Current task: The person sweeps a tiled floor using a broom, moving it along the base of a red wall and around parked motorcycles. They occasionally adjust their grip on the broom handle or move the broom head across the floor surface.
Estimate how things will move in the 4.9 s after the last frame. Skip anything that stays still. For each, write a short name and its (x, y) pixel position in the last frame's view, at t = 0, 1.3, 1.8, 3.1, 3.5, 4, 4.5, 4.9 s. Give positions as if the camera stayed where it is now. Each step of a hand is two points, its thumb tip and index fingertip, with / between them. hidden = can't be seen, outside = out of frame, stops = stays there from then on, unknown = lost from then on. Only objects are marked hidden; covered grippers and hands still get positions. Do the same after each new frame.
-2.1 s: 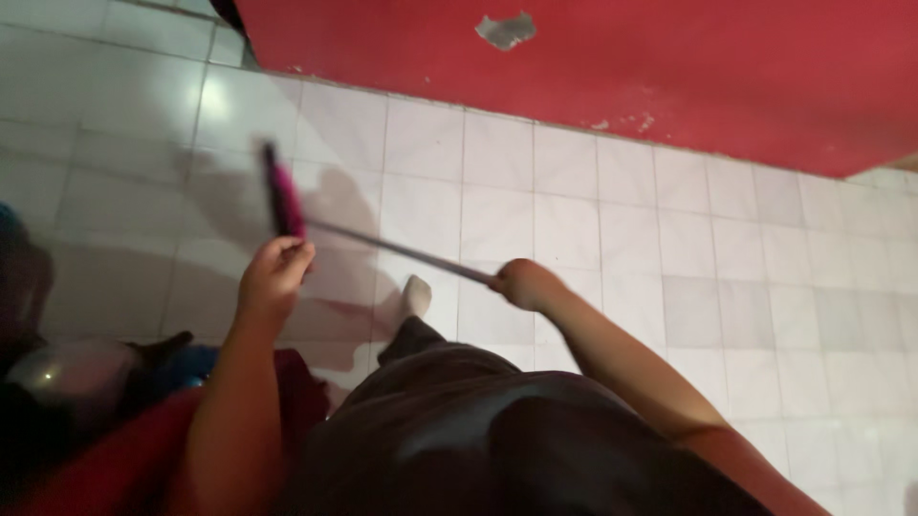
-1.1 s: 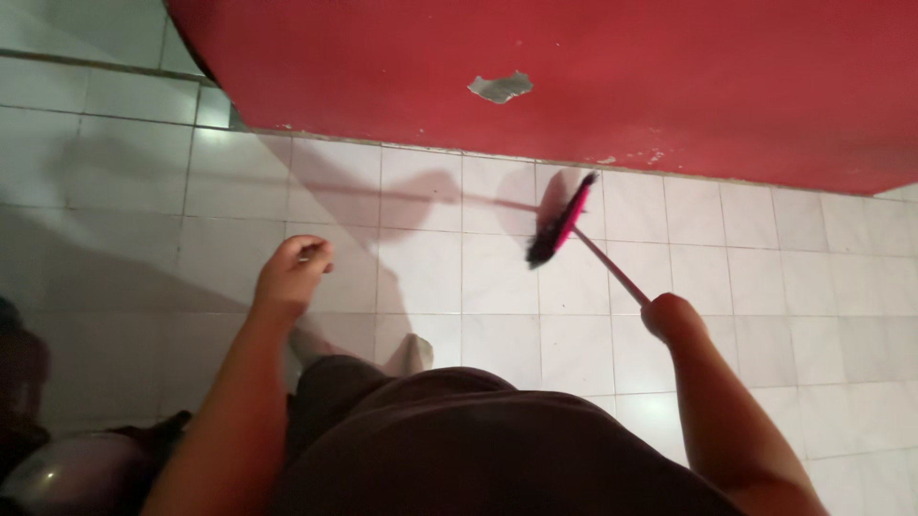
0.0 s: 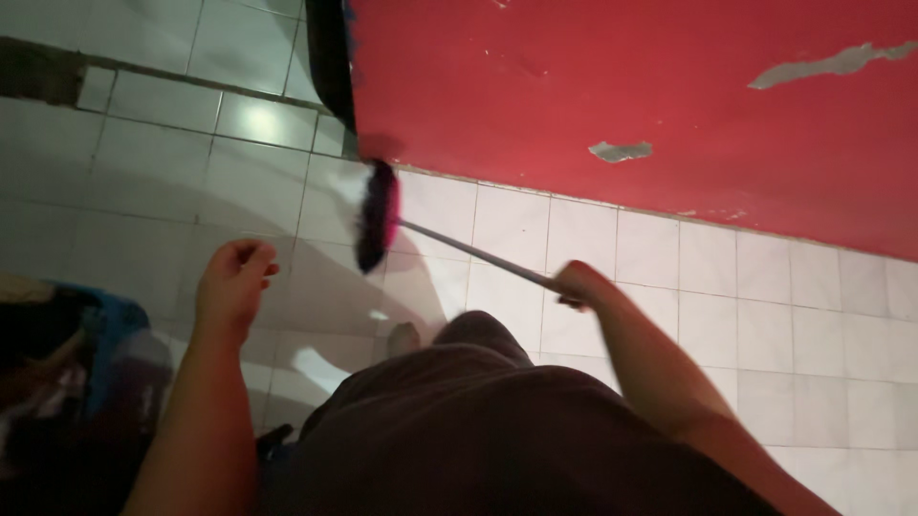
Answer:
pink broom with grey handle: (462, 248) (470, 132) (366, 104) (70, 36) (120, 32) (143, 2) (177, 6) outside
left hand: (268, 248)/(268, 246) (313, 6)/(312, 16) (301, 86)/(303, 89) (140, 130)/(135, 121) (154, 108)/(161, 102) (177, 122)/(167, 107) (202, 110)/(197, 101) (139, 100)/(128, 90)
right hand: (547, 283)/(562, 300) (525, 128)/(528, 163) (351, 145)/(366, 146) (79, 92)/(71, 90) (73, 54)/(82, 56) outside outside/(18, 6) outside

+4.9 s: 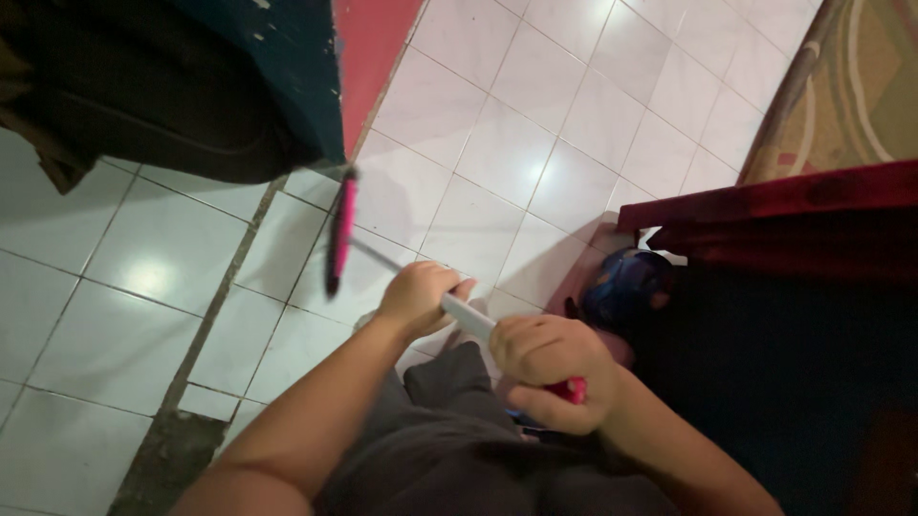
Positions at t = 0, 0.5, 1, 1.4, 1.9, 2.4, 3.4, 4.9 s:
pink broom with grey handle: (399, 269) (388, 285) (442, 260) (391, 318) (514, 196) (326, 352) (438, 264) (537, 243)
left hand: (470, 287)/(447, 298) (443, 292)/(427, 301) (513, 291)/(497, 288) (454, 321)/(443, 322) (554, 242)/(529, 242) (409, 331)/(400, 335) (461, 297)/(476, 287) (515, 219)/(507, 211)
right hand: (512, 389)/(538, 392) (457, 378)/(491, 376) (622, 337)/(613, 348) (501, 311)/(513, 335) (520, 340)/(556, 334) (466, 310)/(477, 330) (507, 362)/(523, 369) (606, 263)/(606, 270)

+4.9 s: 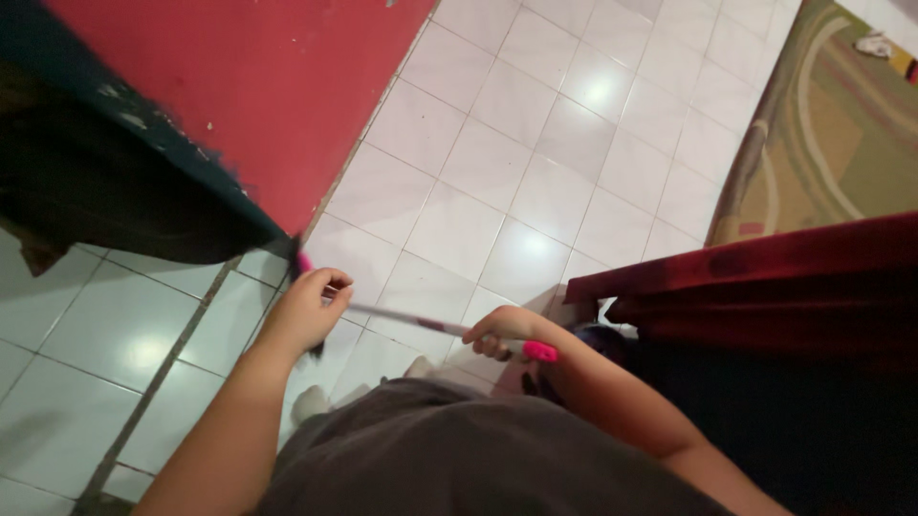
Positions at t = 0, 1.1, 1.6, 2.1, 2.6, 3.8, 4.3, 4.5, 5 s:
pink broom with grey handle: (396, 315) (491, 293) (479, 208) (442, 322) (480, 192) (622, 182) (618, 225) (591, 158) (659, 143)
left hand: (347, 293)/(345, 285) (307, 208)/(306, 205) (325, 182)/(327, 179) (336, 180)/(338, 177) (349, 174)/(351, 171) (509, 136)/(504, 134) (537, 68)/(531, 70) (555, 43)/(549, 46) (551, 34)/(543, 37)
right hand: (467, 335)/(469, 342) (488, 313)/(494, 320) (496, 277)/(487, 275) (436, 365)/(440, 370) (482, 262)/(479, 264) (635, 247)/(630, 251) (603, 254)/(600, 256) (591, 186)/(595, 190) (654, 193)/(655, 196)

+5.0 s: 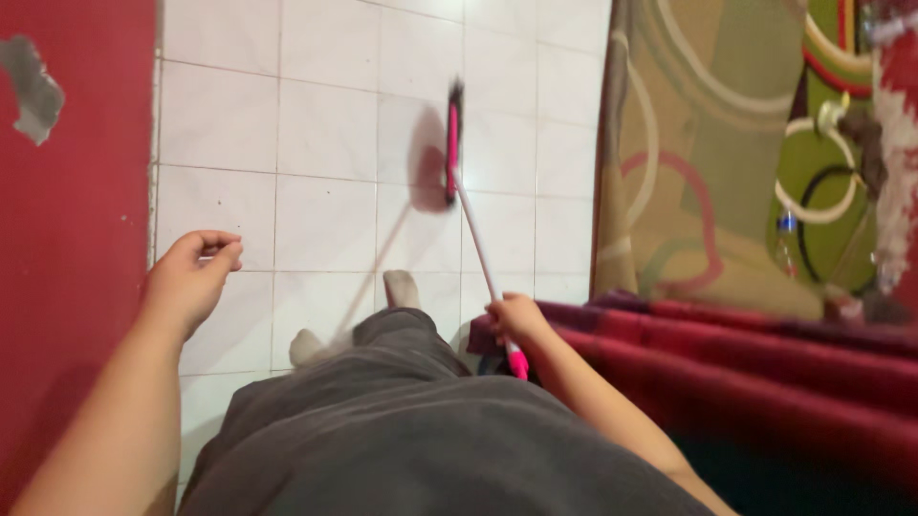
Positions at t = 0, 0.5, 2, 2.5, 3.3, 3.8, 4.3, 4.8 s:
pink broom with grey handle: (475, 238) (419, 164) (307, 190) (226, 377) (196, 373) (179, 306) (177, 270) (155, 387)
left hand: (239, 249)/(236, 244) (252, 244)/(247, 242) (117, 373)/(121, 368) (61, 409)/(66, 400) outside outside/(13, 487) (6, 439)/(17, 428) (7, 396)/(20, 388)
right hand: (487, 308)/(489, 312) (443, 196)/(455, 197) (386, 225)/(395, 230) (286, 323)/(294, 332) (289, 317)/(289, 339) (263, 275)/(262, 290) (281, 298)/(289, 298) (241, 306)/(240, 335)

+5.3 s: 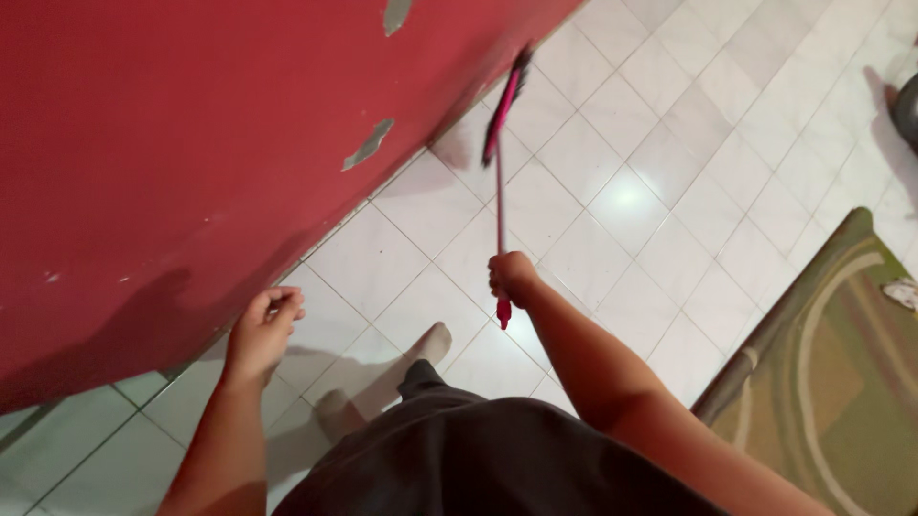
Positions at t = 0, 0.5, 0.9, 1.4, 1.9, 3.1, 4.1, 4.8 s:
pink broom with grey handle: (501, 198) (455, 292) (550, 264) (578, 211) (476, 218) (545, 178) (603, 188) (693, 235)
left hand: (297, 297)/(298, 292) (379, 230)/(377, 228) (409, 219)/(404, 217) (455, 183)/(450, 182) (470, 108)/(466, 110) (509, 75)/(503, 79) (561, 57)/(557, 60) (680, 66)/(672, 72)
right hand: (489, 265)/(489, 270) (531, 316)/(524, 326) (592, 304)/(599, 314) (584, 273)/(582, 281) (553, 236)/(537, 246) (591, 208)/(589, 217) (650, 227)/(643, 236) (667, 281)/(661, 294)

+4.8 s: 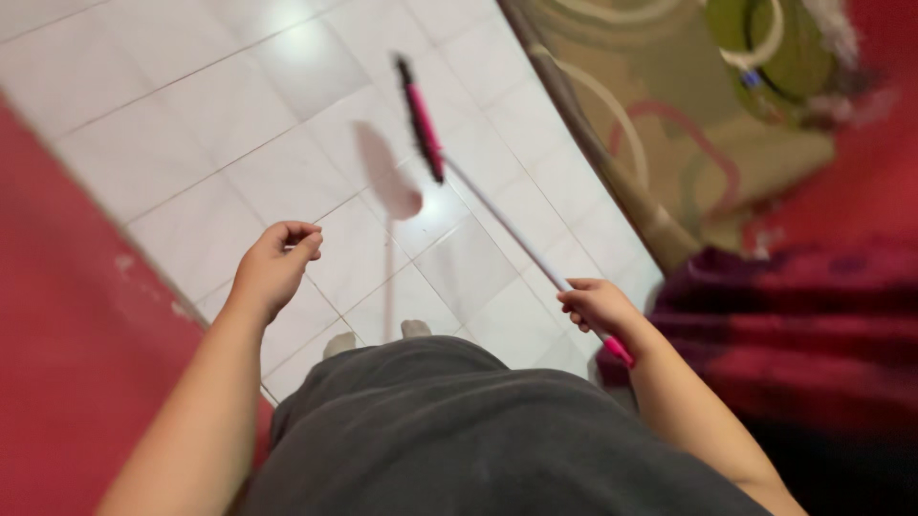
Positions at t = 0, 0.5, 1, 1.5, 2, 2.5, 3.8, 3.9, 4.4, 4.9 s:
pink broom with grey handle: (502, 222) (514, 321) (430, 265) (540, 439) (446, 324) (526, 303) (643, 302) (670, 323) (644, 322) (676, 236)
left hand: (315, 239)/(314, 236) (323, 215)/(325, 212) (318, 207)/(322, 204) (342, 220)/(345, 217) (365, 221)/(366, 217) (383, 214)/(382, 211) (577, 239)/(568, 235) (580, 238)/(570, 235) (587, 189)/(577, 188) (656, 142)/(646, 143)
right hand: (560, 297)/(559, 285) (518, 346)/(517, 353) (477, 357)/(478, 363) (526, 464)/(526, 474) (453, 380)/(452, 384) (526, 380)/(525, 374) (657, 378)/(645, 366) (667, 390)/(657, 384) (633, 359)/(633, 364) (712, 305)/(699, 299)

